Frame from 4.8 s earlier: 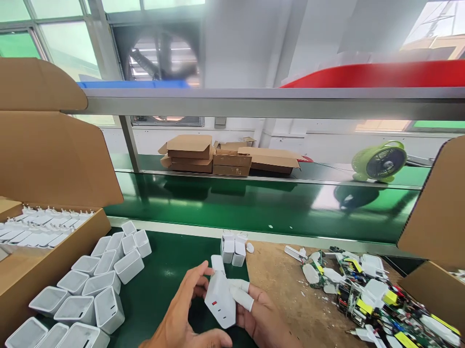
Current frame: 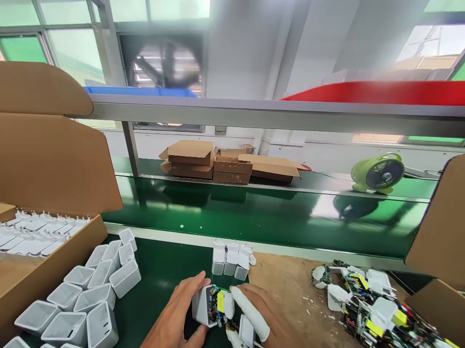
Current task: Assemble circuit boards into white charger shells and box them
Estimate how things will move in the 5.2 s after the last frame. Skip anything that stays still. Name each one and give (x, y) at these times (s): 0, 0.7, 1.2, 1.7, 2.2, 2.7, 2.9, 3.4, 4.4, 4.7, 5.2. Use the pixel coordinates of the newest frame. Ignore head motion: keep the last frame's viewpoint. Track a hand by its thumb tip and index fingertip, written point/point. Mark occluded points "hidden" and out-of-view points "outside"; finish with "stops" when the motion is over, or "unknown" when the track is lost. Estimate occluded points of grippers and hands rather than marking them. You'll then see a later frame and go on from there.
white charger shell: (203, 305) (204, 309) (205, 311) (208, 314) (218, 317) (212, 327) (219, 322) (220, 319) (219, 311) stops
circuit board with white plug cap: (224, 306) (223, 311) (221, 311) (219, 315) (219, 318) (214, 325) (217, 317) (221, 311) (219, 305) stops
left hand: (195, 320)/(204, 273) (195, 318)/(207, 277) (199, 321)/(205, 277) (203, 327)/(210, 281) (204, 328)/(205, 280) outside/(215, 314) (209, 301)/(202, 310) (221, 289)/(213, 302) (200, 299)/(208, 279) (210, 322)/(218, 293) (216, 333)/(217, 286)
right hand: (240, 328)/(227, 291) (243, 327)/(223, 293) (253, 345)/(227, 311) (238, 337)/(223, 304) (228, 341)/(216, 310) (238, 342)/(216, 318) (241, 346)/(219, 326) (242, 342)/(216, 302) (235, 326)/(211, 305) (237, 333)/(211, 306) (242, 339)/(214, 312)

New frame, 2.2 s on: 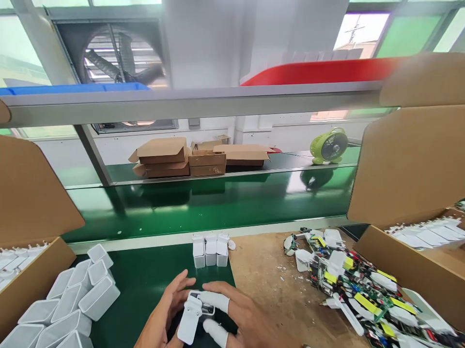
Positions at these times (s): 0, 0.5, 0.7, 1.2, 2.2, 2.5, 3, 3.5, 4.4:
white charger shell: (200, 304) (194, 313) (200, 305) (205, 300) (206, 299) (203, 301) (202, 300) (202, 304) (205, 297)
circuit board with white plug cap: (201, 305) (196, 313) (200, 304) (203, 297) (201, 293) (201, 295) (201, 294) (201, 297) (209, 283)
left hand: (187, 319)/(186, 273) (193, 337)/(196, 303) (187, 292)/(184, 303) (201, 278)/(194, 292) (178, 294)/(184, 272) (192, 312)/(196, 283) (198, 320)/(193, 276) (199, 317)/(194, 280) (207, 329)/(192, 277)
right hand: (211, 323)/(196, 299) (222, 320)/(199, 306) (226, 323)/(204, 311) (227, 319)/(199, 290) (218, 308)/(192, 296) (222, 313)/(195, 296) (226, 317)/(198, 301) (225, 323)/(202, 303) (209, 299)/(202, 288)

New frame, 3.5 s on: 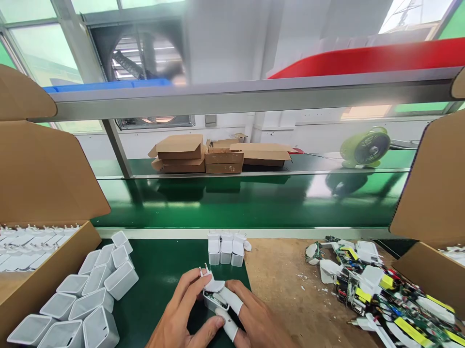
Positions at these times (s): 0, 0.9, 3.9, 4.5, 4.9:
white charger shell: (216, 303) (219, 297) (204, 248) stops
circuit board with white plug cap: (217, 296) (225, 282) hidden hidden hidden
white charger shell: (121, 280) (121, 280) hidden (196, 302) (202, 301)
left hand: (214, 315)/(211, 277) (223, 329)/(209, 274) unknown
right hand: (240, 326)/(217, 301) (225, 299)/(218, 287) unknown

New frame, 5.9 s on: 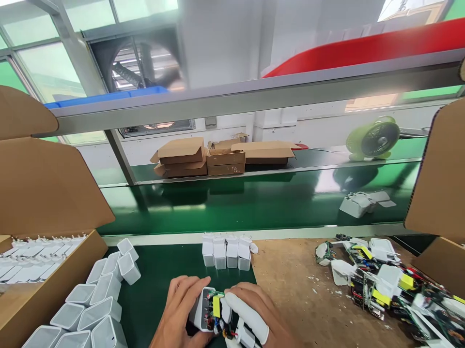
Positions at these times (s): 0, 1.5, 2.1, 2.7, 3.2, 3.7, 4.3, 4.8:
white charger shell: (203, 309) (204, 312) (208, 317) (216, 323) (219, 317) (211, 310) (215, 313) (217, 313)
circuit board with white plug cap: (219, 311) (218, 312) (219, 316) (216, 314) (220, 309) (213, 301) (216, 306) (218, 303)
left hand: (209, 318)/(210, 281) (201, 314)/(211, 284) (208, 320)/(216, 285) (206, 310)/(209, 282) (212, 304)/(218, 278) (173, 276)/(187, 261) (209, 320)/(213, 295) outside/(208, 283)
right hand: (237, 335)/(222, 290) (248, 343)/(218, 293) (242, 342)/(216, 299) (241, 330)/(216, 314) (241, 324)/(218, 283) (233, 317)/(206, 306) (236, 318)/(215, 296) (229, 327)/(217, 310)

